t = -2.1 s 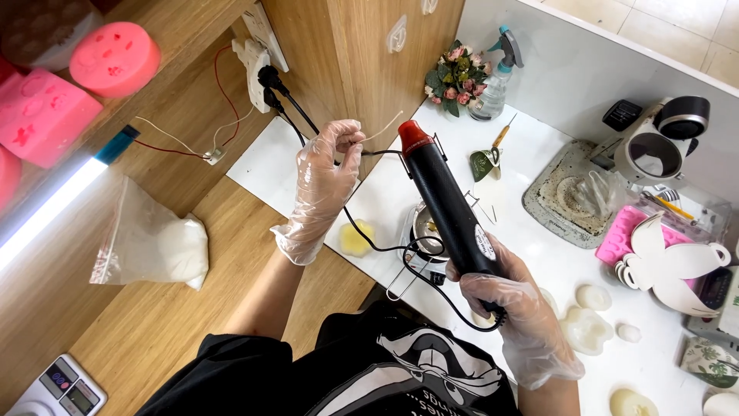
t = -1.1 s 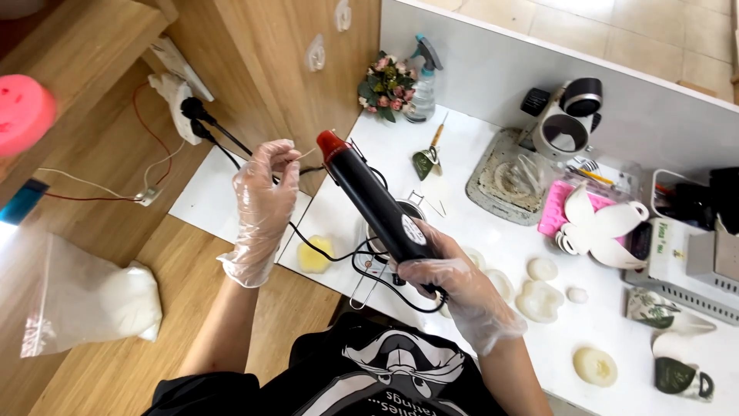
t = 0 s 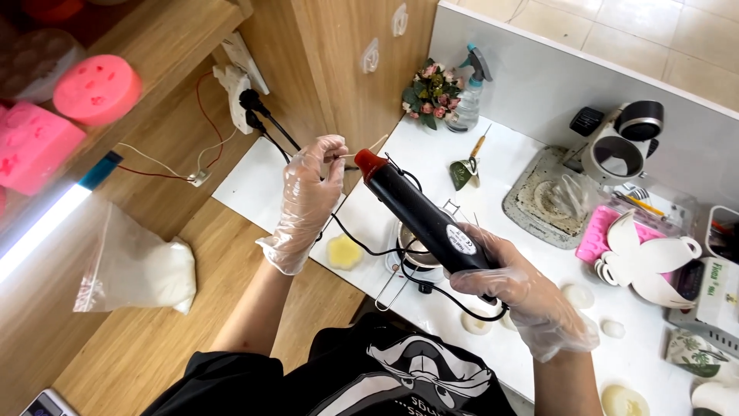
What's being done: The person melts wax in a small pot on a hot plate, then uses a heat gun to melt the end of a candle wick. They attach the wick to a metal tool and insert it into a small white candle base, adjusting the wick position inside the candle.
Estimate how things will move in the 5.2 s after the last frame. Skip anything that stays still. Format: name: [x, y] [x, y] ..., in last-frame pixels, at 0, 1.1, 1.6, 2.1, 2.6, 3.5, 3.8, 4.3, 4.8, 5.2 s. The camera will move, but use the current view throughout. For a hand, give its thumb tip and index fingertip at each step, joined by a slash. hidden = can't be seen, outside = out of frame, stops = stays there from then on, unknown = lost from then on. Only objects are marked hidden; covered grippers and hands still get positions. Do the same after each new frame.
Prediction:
black heat gun with red nozzle: [423, 218] [443, 199] [432, 211] [414, 222] [416, 215] [431, 201] [430, 201] [428, 202] [420, 211] [436, 204]
thin white candle wick: [358, 153] [361, 154] [355, 138] [348, 132] [356, 136] [359, 141] stops
left hand: [342, 160]/[341, 142] [338, 159]/[340, 145] [335, 155]/[336, 148] [333, 157]/[342, 153] [346, 161]/[348, 162] [350, 166]/[353, 167] [351, 166]/[352, 168] [351, 164]/[352, 164] [344, 159]/[341, 151] [341, 160]/[339, 153]
right hand: [455, 285]/[440, 237] [474, 264]/[462, 220] [461, 282]/[449, 238] [446, 285]/[434, 236] [448, 279]/[437, 232] [458, 270]/[449, 221] [460, 271]/[447, 220] [459, 272]/[448, 221] [453, 277]/[439, 230] [463, 270]/[453, 226]

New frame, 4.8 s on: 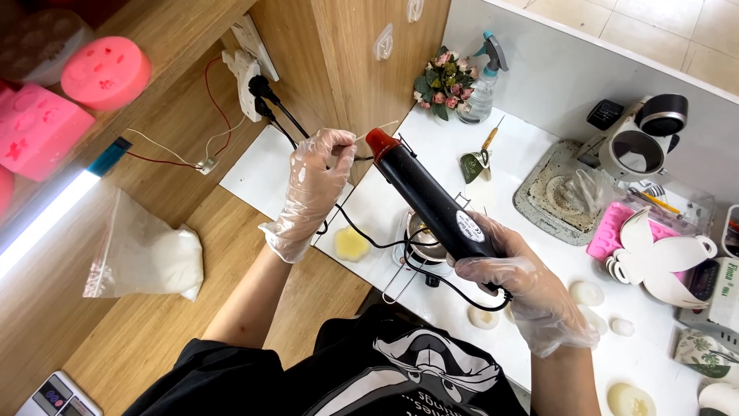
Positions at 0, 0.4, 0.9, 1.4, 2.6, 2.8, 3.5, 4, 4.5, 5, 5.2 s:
black heat gun with red nozzle: [430, 203] [446, 197] [461, 206] [476, 197] [437, 196] [449, 186] [275, 248] [289, 278] [270, 240] stops
thin white candle wick: [365, 136] [367, 133] [363, 140] [365, 140] [383, 124] [375, 127] [186, 150] [245, 184] [328, 181] [310, 223] [334, 206]
left hand: [352, 148]/[350, 140] [350, 149]/[347, 142] [332, 144]/[335, 135] [333, 140]/[335, 134] [362, 141]/[358, 137] [357, 143]/[354, 137] [185, 184]/[173, 182] [257, 212]/[253, 201] [326, 201]/[325, 191] [323, 253]/[324, 237] [339, 241]/[340, 229]
right hand: [462, 272]/[448, 224] [472, 265]/[463, 219] [511, 274]/[487, 225] [530, 264]/[497, 214] [470, 263]/[461, 210] [467, 252]/[465, 206] [293, 278]/[289, 271] [291, 302]/[296, 257] [473, 137]/[468, 139] [478, 139]/[488, 146] [481, 136]/[487, 141]

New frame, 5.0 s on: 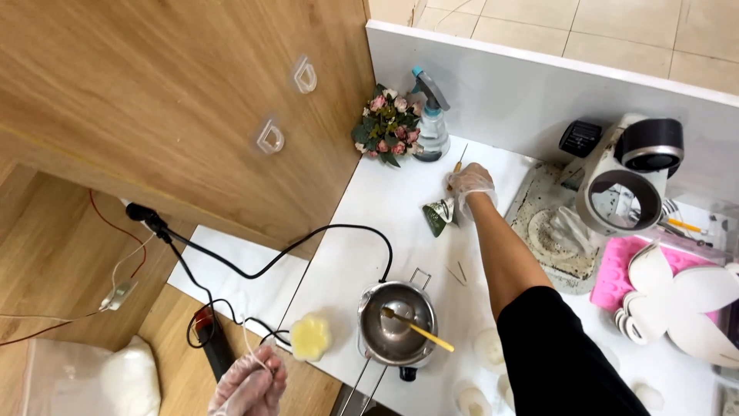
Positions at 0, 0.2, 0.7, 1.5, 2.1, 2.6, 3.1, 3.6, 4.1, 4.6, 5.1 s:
thin white candle wick: [246, 339] [268, 318] [403, 298] [398, 370] [406, 375] [407, 372] [421, 358] [411, 370] outside [378, 340] [388, 415]
metal awl with wooden handle: [460, 163] [452, 160] [463, 336] [445, 376] [450, 362] [450, 363] [458, 388] [459, 388] outside [422, 360] outside
left hand: [263, 374]/[265, 351] [275, 363]/[277, 346] [388, 323]/[401, 314] [366, 388]/[365, 368] outside/[374, 405] outside/[373, 402] [346, 369]/[337, 324] [383, 396]/[387, 378] [355, 412]/[371, 403] [351, 369]/[350, 345] [339, 407]/[359, 398]
right hand: [449, 176]/[462, 180] [450, 175]/[458, 178] [476, 349]/[459, 292] [450, 387]/[427, 348] [467, 397]/[446, 353] [471, 391]/[449, 355] outside/[460, 382] outside/[459, 380] outside [437, 389]/[419, 353] outside/[411, 410]

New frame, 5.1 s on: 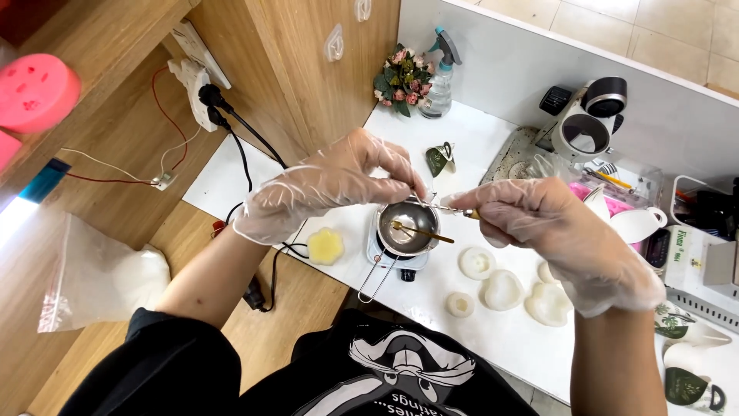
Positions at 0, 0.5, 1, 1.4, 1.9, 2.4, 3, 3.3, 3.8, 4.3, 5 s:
thin white candle wick: [439, 207] [446, 178] [450, 189] [448, 185] [444, 179] [448, 173] [448, 175] [451, 178] [497, 209] [516, 235] [487, 266]
metal awl with wooden handle: [464, 213] [474, 199] [476, 206] [472, 201] [470, 199] [468, 194] [465, 197] [462, 191] [498, 217] [563, 302] [524, 273]
left hand: [405, 197]/[418, 195] [423, 177]/[444, 169] [441, 191]/[444, 176] [435, 186]/[440, 171] [428, 179]/[436, 170] [424, 177]/[427, 175] [435, 178]/[443, 167] [443, 176]/[451, 177] [486, 206]/[491, 203] [498, 229]/[509, 218] [476, 269]/[481, 253]
right hand: [479, 213]/[452, 211] [496, 196]/[469, 189] [496, 200]/[466, 197] [486, 206]/[466, 189] [481, 203]/[461, 184] [480, 206]/[470, 181] [478, 212]/[467, 186] [480, 209]/[472, 183] [502, 232]/[504, 219] [538, 313]/[534, 283] [497, 267]/[492, 262]

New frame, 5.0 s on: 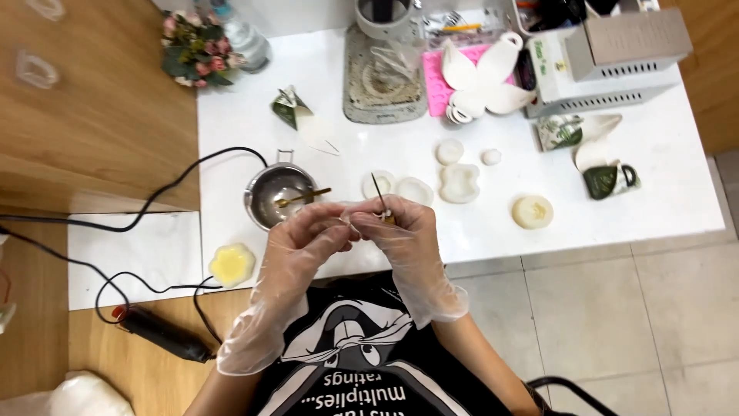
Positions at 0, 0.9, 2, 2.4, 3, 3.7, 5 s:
thin white candle wick: [350, 220] hidden [368, 239] [429, 204] hidden hidden [572, 115]
metal awl with wooden handle: [385, 208] [370, 197] [485, 176] [450, 189] [712, 110] [696, 74] [624, 107]
left hand: [341, 229]/[343, 207] [350, 204]/[350, 197] [364, 259]/[367, 260] [433, 219]/[433, 217] [404, 213]/[397, 209] [424, 155]/[418, 147] [450, 163]/[439, 154]
right hand: [355, 219]/[351, 214] [366, 207]/[365, 200] [456, 193]/[451, 186] [433, 209]/[426, 208] [677, 113]/[664, 109] [655, 86]/[649, 80] [592, 123]/[585, 116]

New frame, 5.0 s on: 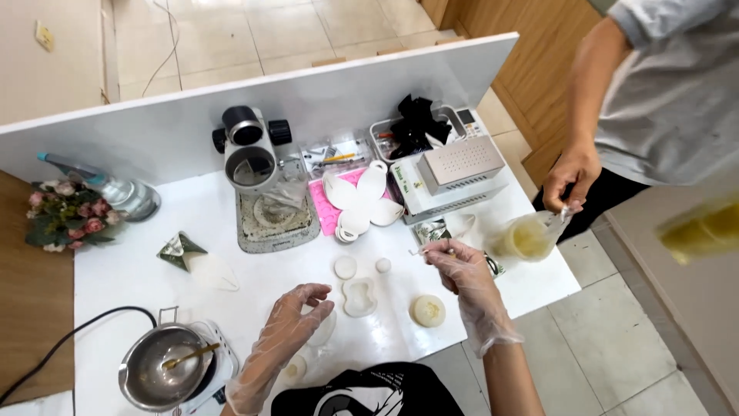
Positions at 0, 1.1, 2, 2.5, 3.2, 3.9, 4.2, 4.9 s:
thin white candle wick: [416, 252] [467, 265] [453, 249] [439, 252] hidden hidden hidden hidden
metal awl with wooden handle: [448, 243] [494, 255] [482, 246] [461, 245] [355, 277] [348, 276] stops
small round white candle: [382, 265] [382, 265] [395, 265] [395, 247] [269, 276] [261, 286] stops
left hand: [331, 305]/[326, 291] [348, 288]/[337, 254] [393, 276]/[397, 251] [397, 258]/[398, 243] [268, 277]/[288, 249] [268, 285]/[287, 255] [267, 287]/[286, 257] [276, 287]/[289, 256]
right hand: [430, 257]/[425, 251] [475, 260]/[474, 261] [466, 254]/[463, 252] [446, 252]/[442, 252] [367, 287]/[359, 278] [364, 282]/[356, 274] stops

